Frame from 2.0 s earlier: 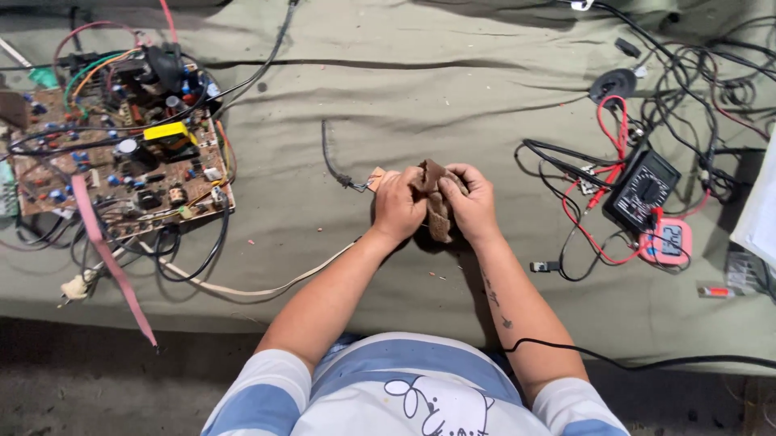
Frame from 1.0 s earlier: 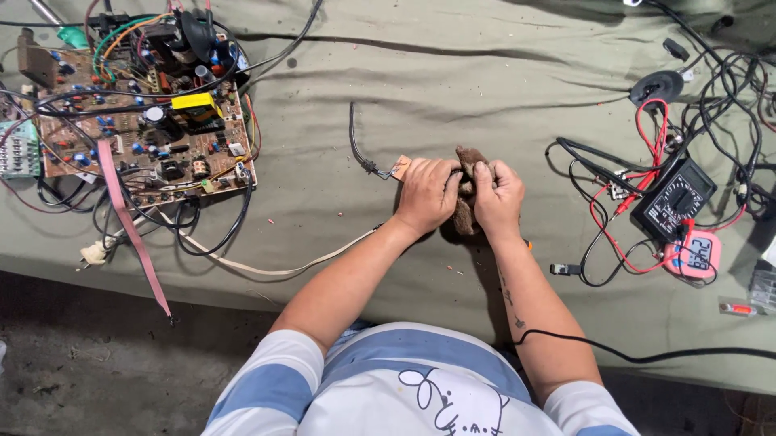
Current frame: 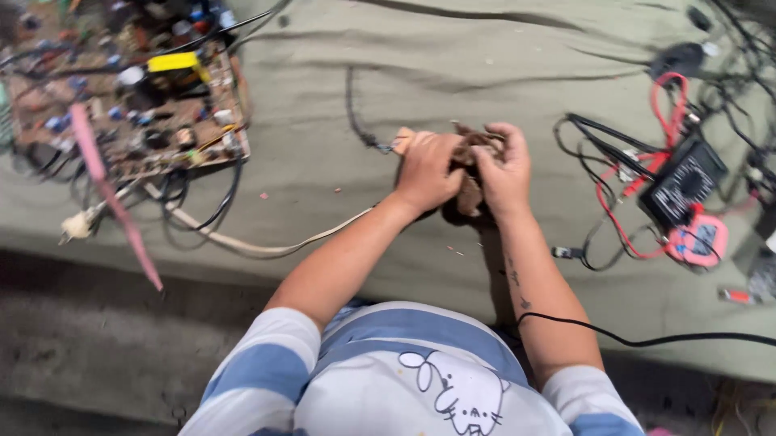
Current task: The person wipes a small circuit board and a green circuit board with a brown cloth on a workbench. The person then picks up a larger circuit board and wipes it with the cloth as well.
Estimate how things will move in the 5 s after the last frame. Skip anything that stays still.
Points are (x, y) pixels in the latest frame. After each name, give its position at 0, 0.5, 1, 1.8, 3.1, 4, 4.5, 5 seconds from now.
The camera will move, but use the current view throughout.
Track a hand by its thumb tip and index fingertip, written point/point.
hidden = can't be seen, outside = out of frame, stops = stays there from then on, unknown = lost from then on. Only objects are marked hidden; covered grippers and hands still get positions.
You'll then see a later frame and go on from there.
brown cloth: (473, 163) (477, 168) (481, 168) (479, 170) (468, 173) (543, 177) (503, 196) (508, 191)
small tan circuit board with black cord: (406, 142) (412, 141) (413, 145) (405, 146) (420, 153) stops
green circuit board with white terminals: outside outside outside outside outside (455, 150) (483, 172) (446, 165)
left hand: (460, 169)/(463, 139) (467, 160)/(466, 142) (463, 164)/(467, 156) (466, 169)/(468, 150) outside (425, 197)/(445, 181) (461, 219)/(475, 204) (445, 180)/(451, 134)
right hand: (475, 148)/(490, 128) (493, 142)/(500, 139) (493, 138)/(498, 138) (498, 135)/(497, 137) (488, 139)/(489, 138) (578, 169)/(595, 158) (504, 172)/(503, 162) (462, 212)/(465, 189)

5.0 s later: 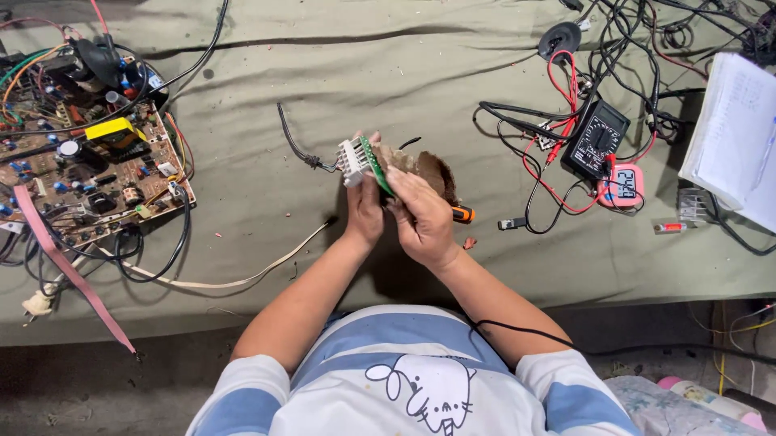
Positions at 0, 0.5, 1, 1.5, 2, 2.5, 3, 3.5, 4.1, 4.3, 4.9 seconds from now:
brown cloth: (421, 172) (435, 164) (429, 178) (428, 183) (416, 190) (434, 185) (397, 171) (417, 162) (374, 181) (385, 180) (403, 170)
green circuit board with white terminals: (367, 163) (365, 165) (363, 168) (367, 166) (348, 161) (358, 179) (345, 160) (365, 169) (352, 149) (355, 176) (371, 175)
left hand: (366, 175)/(367, 136) (309, 156)/(379, 127) (356, 168)/(382, 147) (338, 171)/(398, 147) (320, 171)/(373, 141) (334, 173)/(376, 149) (312, 159)/(370, 135) (366, 166)/(380, 136) (316, 157)/(369, 142) (325, 159)/(380, 144) (389, 183)/(395, 186)
right hand: (387, 200)/(383, 179) (473, 144)/(464, 128) (379, 185)/(377, 152) (374, 205)/(377, 168) (353, 236)/(356, 175) (368, 184)/(376, 136) (363, 193)/(360, 157) (420, 141)/(415, 156) (349, 206)/(376, 142) (370, 171)/(388, 139) (405, 147)/(404, 141)

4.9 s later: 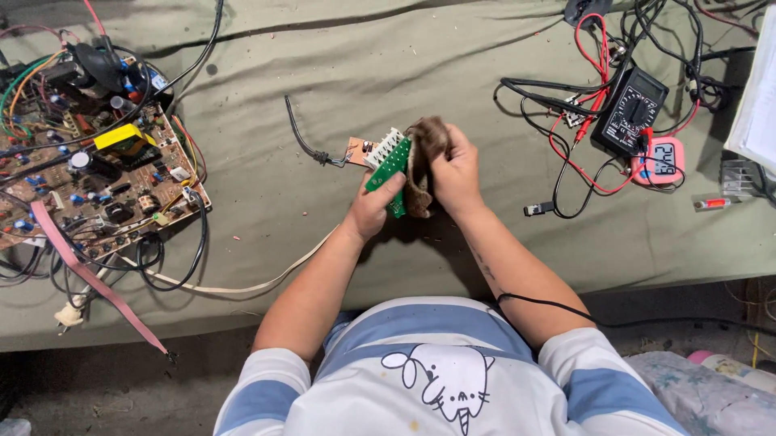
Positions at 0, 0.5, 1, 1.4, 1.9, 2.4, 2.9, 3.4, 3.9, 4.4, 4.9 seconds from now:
brown cloth: (423, 160) (408, 166) (417, 163) (458, 151) (440, 167) (481, 146) (453, 109) (460, 115) stops
green circuit board with white terminals: (389, 167) (382, 166) (386, 154) (399, 159) (407, 168) (339, 141) (338, 146) (343, 155) (425, 212) (440, 210) (436, 198)
orange and black screwdriver: (471, 208) (471, 208) (471, 208) (471, 208) (471, 208) (471, 208) (471, 208) (472, 202) (563, 179) (572, 208) (544, 210)
left hand: (409, 174)/(416, 177) (413, 193)/(407, 150) (417, 176)/(413, 143) (408, 170)/(416, 138) (422, 184)/(424, 165) (362, 142)/(335, 115) (335, 153)/(326, 120) (334, 171)/(330, 136) (426, 254)/(435, 215) (425, 248)/(448, 214) (437, 232)/(432, 218)
right hand: (424, 134)/(422, 128) (396, 171)/(405, 139) (412, 173)/(416, 143) (462, 118)/(461, 127) (429, 150)/(435, 161) (488, 141)/(496, 136) (494, 118)/(500, 103) (487, 219)/(494, 200) (579, 176)/(603, 166) (629, 194)/(616, 174) (575, 208)/(545, 189)

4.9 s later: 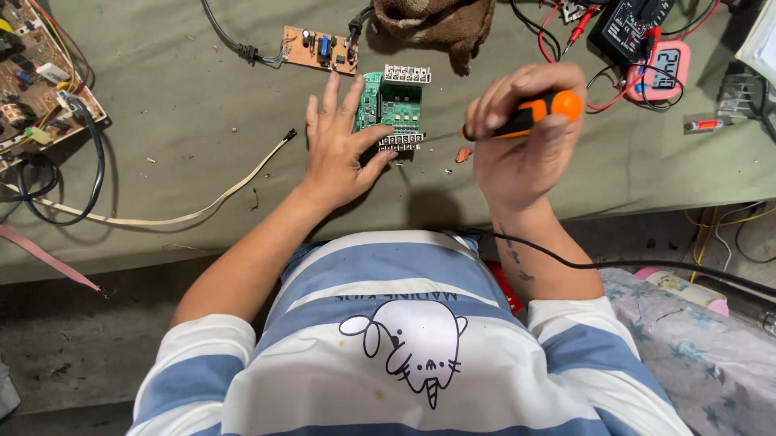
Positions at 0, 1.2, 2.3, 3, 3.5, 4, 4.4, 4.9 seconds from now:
green circuit board with white terminals: (393, 109) (389, 105) (375, 112) (398, 63) (400, 21) outside outside outside
large brown circuit board with wires: (30, 79) (30, 79) (30, 79) (30, 79) outside outside outside outside
orange and black screwdriver: (515, 120) (431, 93) (475, 93) (439, 105) (436, 70) outside outside outside
left hand: (396, 153)/(391, 135) (395, 149)/(396, 127) (276, 133)/(268, 112) outside outside (97, 170)/(98, 147) outside outside
right hand: (560, 120)/(525, 93) (437, 117)/(423, 117) (454, 77)/(465, 78) (442, 109)/(421, 83) (418, 76)/(417, 44) outside (387, 59)/outside (404, 67)/(423, 13)

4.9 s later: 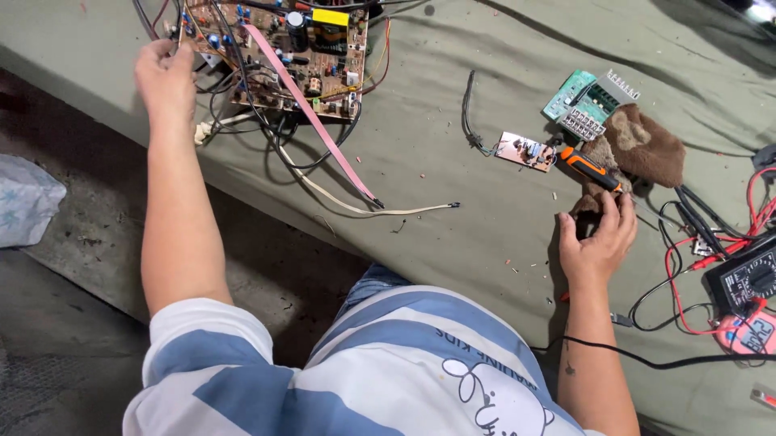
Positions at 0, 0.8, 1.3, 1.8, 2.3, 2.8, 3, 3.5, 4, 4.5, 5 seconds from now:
small tan circuit board with black cord: (526, 151) (526, 151) (526, 151) (526, 151) (526, 151) (526, 151) (526, 151) (526, 151) (526, 151) (595, 96) (622, 101)
green circuit board with white terminals: (589, 102) (589, 102) (589, 102) (589, 102) (589, 102) (589, 102) (589, 102) (589, 102) (592, 107) (705, 47) (722, 97)
large brown circuit board with wires: (279, 51) (279, 29) (288, 21) (282, 28) (213, 55) (341, 77) (440, 99) (421, 130) (407, 133) (405, 132) (441, 138)
left hand: (186, 48)/(173, 41) outside outside outside (66, 59)/(95, 15) (204, 87)/(223, 46) (321, 87)/(348, 64) (314, 129)/(338, 99) (297, 137)/(321, 108) (298, 136)/(323, 109) (339, 133)/(365, 107)
right hand: (566, 216)/(607, 195) (567, 216)/(602, 195) (568, 214)/(601, 193) (568, 214)/(601, 193) (569, 214)/(601, 193) (572, 215)/(605, 196) (578, 214)/(610, 200) (583, 164)/(613, 140) (570, 140)/(577, 107) (656, 72)/(680, 48) (628, 125)/(664, 74)

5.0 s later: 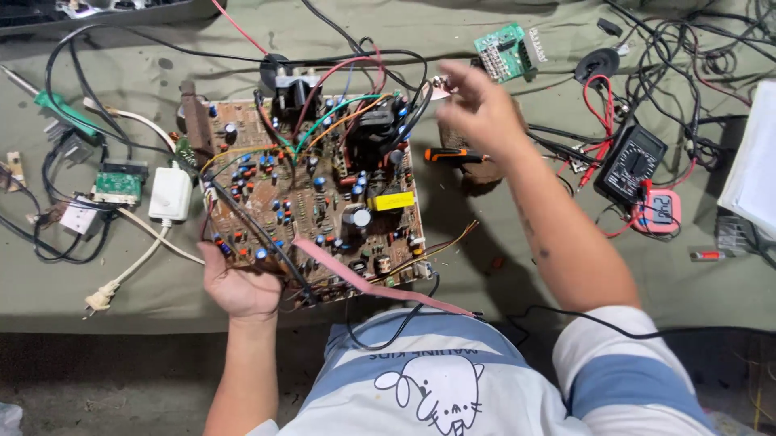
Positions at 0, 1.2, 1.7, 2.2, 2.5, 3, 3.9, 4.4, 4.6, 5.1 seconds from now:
large brown circuit board with wires: (309, 194) (407, 176) (411, 184) (418, 184) (416, 179) (414, 170) (408, 171) (410, 185) (410, 187) (407, 195)
orange and black screwdriver: (473, 156) (473, 156) (473, 156) (473, 156) (473, 156) (473, 156) (473, 156) (502, 165) (503, 167) (498, 180)
left hand: (205, 242)/(224, 206) (318, 175)/(344, 162) (320, 183)/(346, 169) (329, 185)/(351, 167) (331, 180)/(352, 169) (334, 172)/(360, 168) (337, 184)/(340, 165) (348, 172)/(353, 172) (351, 174)/(356, 181) (354, 194)/(350, 188)
right hand: (440, 113)/(440, 65) (522, 99)/(506, 94) unknown

